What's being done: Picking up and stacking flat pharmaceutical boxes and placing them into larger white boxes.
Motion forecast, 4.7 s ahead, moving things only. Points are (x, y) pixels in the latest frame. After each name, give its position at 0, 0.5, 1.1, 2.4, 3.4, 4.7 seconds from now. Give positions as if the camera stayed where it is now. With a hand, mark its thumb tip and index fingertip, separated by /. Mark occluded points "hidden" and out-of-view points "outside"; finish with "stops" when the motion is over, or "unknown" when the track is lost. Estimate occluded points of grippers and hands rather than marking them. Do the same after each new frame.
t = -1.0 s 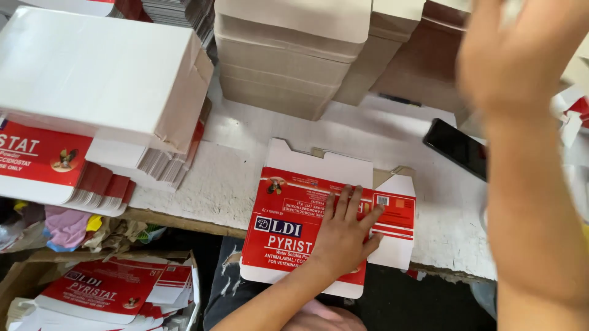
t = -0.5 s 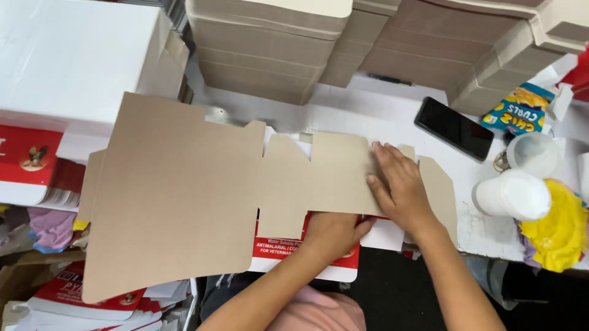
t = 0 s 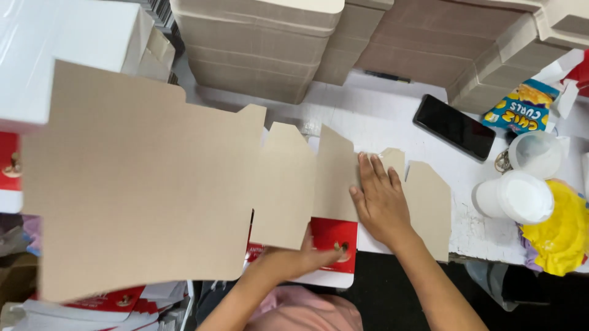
flat red-and-white Pyristat carton with brown inside: (258, 184) (298, 187) (323, 206) (320, 208) stops
left hand: (341, 256)/(319, 213) (221, 296)/(213, 240) (288, 226)/(270, 180) (307, 289)/(306, 229) (307, 285)/(306, 228) (298, 242)/(284, 182)
right hand: (353, 187)/(363, 154) (353, 187)/(374, 152) (363, 187)/(397, 146) (381, 196)/(369, 183) (418, 216)/(419, 193) (367, 206)/(387, 177)

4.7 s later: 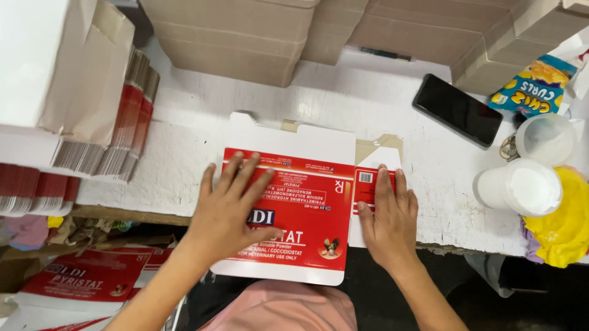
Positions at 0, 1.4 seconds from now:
left hand: (281, 243)/(268, 176) (357, 215)/(360, 179)
right hand: (360, 203)/(384, 170) outside

